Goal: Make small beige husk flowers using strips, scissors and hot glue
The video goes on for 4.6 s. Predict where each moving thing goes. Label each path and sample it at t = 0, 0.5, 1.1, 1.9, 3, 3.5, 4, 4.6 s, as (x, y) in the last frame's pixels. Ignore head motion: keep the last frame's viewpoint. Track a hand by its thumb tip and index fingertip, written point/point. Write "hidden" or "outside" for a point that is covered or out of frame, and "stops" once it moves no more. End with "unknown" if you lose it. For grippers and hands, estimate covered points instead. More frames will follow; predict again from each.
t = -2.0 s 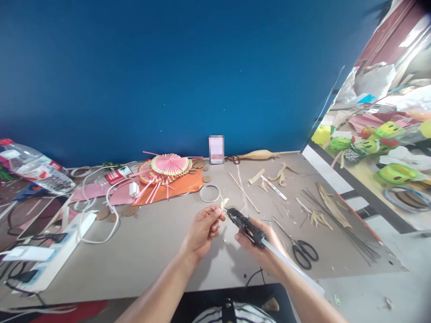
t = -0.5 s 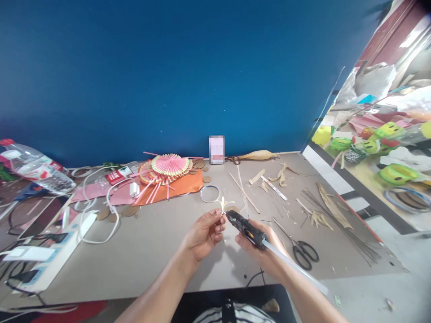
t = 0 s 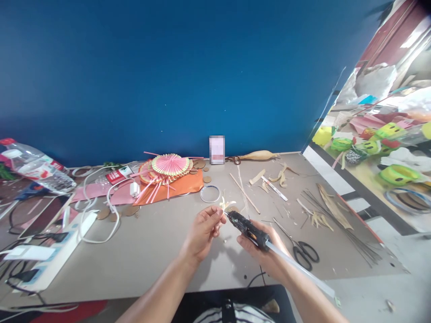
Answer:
black hot glue gun: (249, 230) (249, 230) (251, 230) (252, 230) (252, 231) (253, 231) (253, 231) (266, 221)
small beige husk flower: (224, 205) (224, 205) (225, 206) (225, 205) (226, 205) (225, 205) (226, 205) (214, 198)
left hand: (223, 210)/(222, 216) (223, 210)/(222, 215) (226, 212)/(223, 219) (225, 213)/(223, 220) (226, 212)/(224, 219) (225, 211)/(223, 219) (227, 213)/(224, 220) (214, 207)/(212, 211)
right hand: (239, 239)/(248, 243) (240, 237)/(246, 242) (241, 238)/(254, 245) (241, 237)/(258, 244) (242, 238)/(257, 244) (243, 239)/(257, 245) (243, 238)/(257, 245) (258, 234)/(261, 224)

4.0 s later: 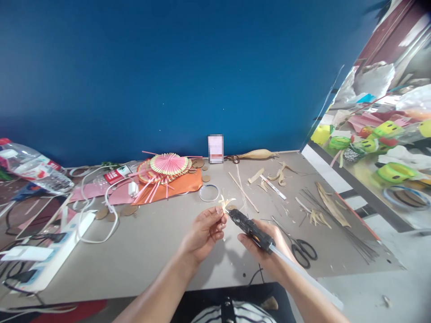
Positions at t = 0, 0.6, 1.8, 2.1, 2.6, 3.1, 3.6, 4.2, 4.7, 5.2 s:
black hot glue gun: (251, 230) (263, 219) (218, 234) stops
small beige husk flower: (224, 204) (212, 197) (201, 198) (202, 198) (202, 198) (210, 202) (214, 204) (214, 203) (214, 206) (218, 217)
beige husk petal: hidden (221, 212) hidden hidden (210, 201) (213, 203) (214, 203) (212, 205) (214, 205) (219, 212)
left hand: (226, 211)/(222, 219) (213, 205)/(211, 210) (201, 206)/(202, 208) (202, 205)/(202, 208) (203, 205)/(201, 209) (212, 208)/(212, 211) (215, 208)/(215, 211) (216, 208)/(213, 214) (213, 209)/(211, 213) (214, 221)/(215, 222)
right hand: (241, 237)/(255, 243) (257, 233)/(259, 222) (219, 209)/(220, 208) unknown

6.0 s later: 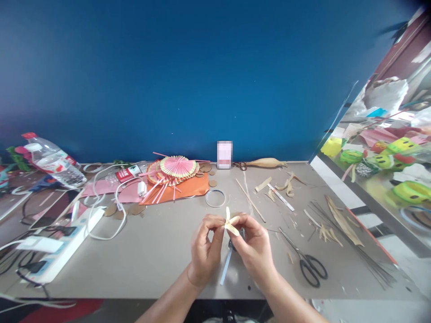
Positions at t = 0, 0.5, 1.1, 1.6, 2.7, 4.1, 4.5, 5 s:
small beige husk flower: (228, 224) (227, 223) (223, 221) (212, 209) (226, 218) (230, 221) (232, 227) (228, 220)
beige husk petal: (234, 220) (234, 218) (229, 222) (232, 211) (231, 214) (235, 219) (235, 224) (231, 217)
left hand: (224, 228)/(226, 230) (221, 228)/(224, 229) (218, 226)/(219, 226) (214, 214)/(213, 216) (222, 222)/(223, 222) (226, 224)/(226, 225) (226, 229)/(228, 231) (226, 224)/(227, 227)
right hand: (229, 229)/(230, 228) (234, 228)/(234, 224) (234, 223)/(230, 225) (235, 216)/(237, 220) (227, 219)/(227, 224) (233, 225)/(234, 227) (232, 230)/(233, 233) (235, 230)/(229, 227)

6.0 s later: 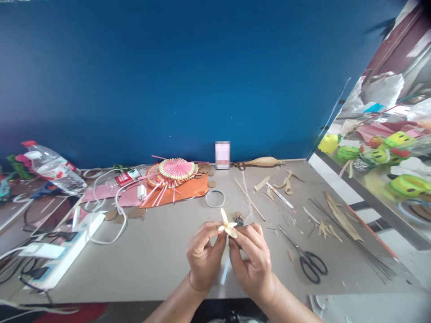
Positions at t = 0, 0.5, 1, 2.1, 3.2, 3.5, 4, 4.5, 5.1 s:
small beige husk flower: (227, 227) (228, 229) (229, 231) (226, 220) (237, 235) (233, 231) (234, 234) (229, 232) (228, 228)
beige husk petal: (232, 225) (233, 225) (235, 226) (230, 216) (243, 234) (238, 230) (240, 230) (236, 230) (233, 223)
left hand: (223, 234)/(226, 234) (226, 233)/(230, 232) (229, 232)/(235, 228) (229, 225)/(232, 232) (230, 238)/(239, 236) (225, 234)/(233, 230) (226, 233)/(234, 232) (227, 235)/(229, 235) (225, 230)/(228, 232)
right hand: (235, 243)/(226, 228) (237, 242)/(227, 232) (238, 241)/(230, 232) (232, 223)/(234, 227) (239, 232)/(241, 236) (246, 227)/(244, 235) (245, 227)/(246, 234) (243, 224)/(244, 237) (236, 236)/(242, 245)

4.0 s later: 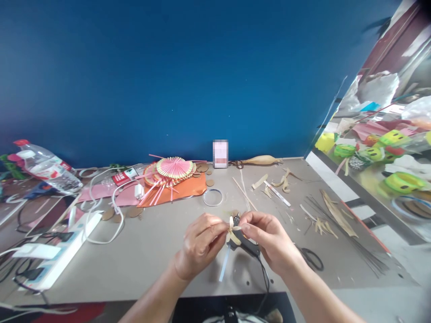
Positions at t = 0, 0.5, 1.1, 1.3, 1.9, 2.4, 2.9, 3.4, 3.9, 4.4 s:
small beige husk flower: (231, 231) (226, 230) (226, 226) (225, 226) (229, 228) (229, 227) (230, 229) (214, 215) (210, 211) (205, 211)
beige husk petal: (237, 228) (233, 228) (231, 221) (229, 219) (234, 223) (234, 222) (234, 223) (218, 210) (213, 206) (209, 207)
left hand: (223, 231)/(231, 230) (224, 233)/(226, 233) (222, 228)/(225, 230) (221, 228)/(224, 230) (224, 231)/(228, 233) (224, 231)/(229, 233) (225, 230)/(230, 232) (214, 220)/(215, 223) (213, 215)/(214, 216) (210, 218)/(208, 216)
right hand: (242, 225)/(243, 231) (240, 222)/(241, 235) (233, 234)/(239, 243) (235, 237)/(240, 244) (235, 229)/(237, 243) (232, 234)/(237, 244) (233, 221)/(237, 228) (261, 206)/(264, 219) (280, 218)/(280, 220) (328, 206)/(323, 206)

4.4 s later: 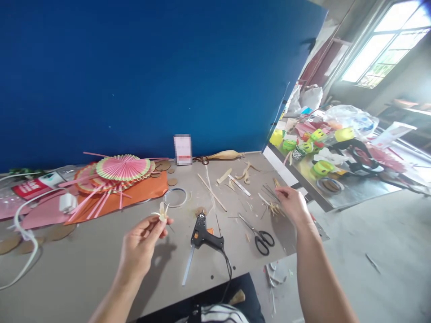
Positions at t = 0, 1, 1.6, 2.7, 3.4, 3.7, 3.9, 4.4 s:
small beige husk flower: (162, 214) (169, 211) (164, 208) (165, 213) (171, 212) (174, 214) (188, 215) (187, 220)
beige husk petal: (166, 209) (174, 207) (167, 203) (168, 208) (174, 207) (178, 209) (191, 208) (191, 214)
beige husk petal: hidden hidden hidden hidden (276, 207) (276, 201) (232, 214) (192, 224)
left hand: (167, 221)/(166, 219) (172, 218)/(175, 220) (166, 214)/(168, 215) (169, 220)/(169, 220) (175, 220)/(174, 220) (180, 221)/(180, 222) (190, 219)/(191, 221) (191, 225)/(190, 230)
right hand: (277, 192)/(274, 192) (279, 206)/(279, 210) (280, 207)/(278, 209) (281, 209)/(279, 206) (281, 209)/(278, 208) (275, 196)/(273, 196) (233, 208)/(233, 203) (198, 225)/(192, 214)

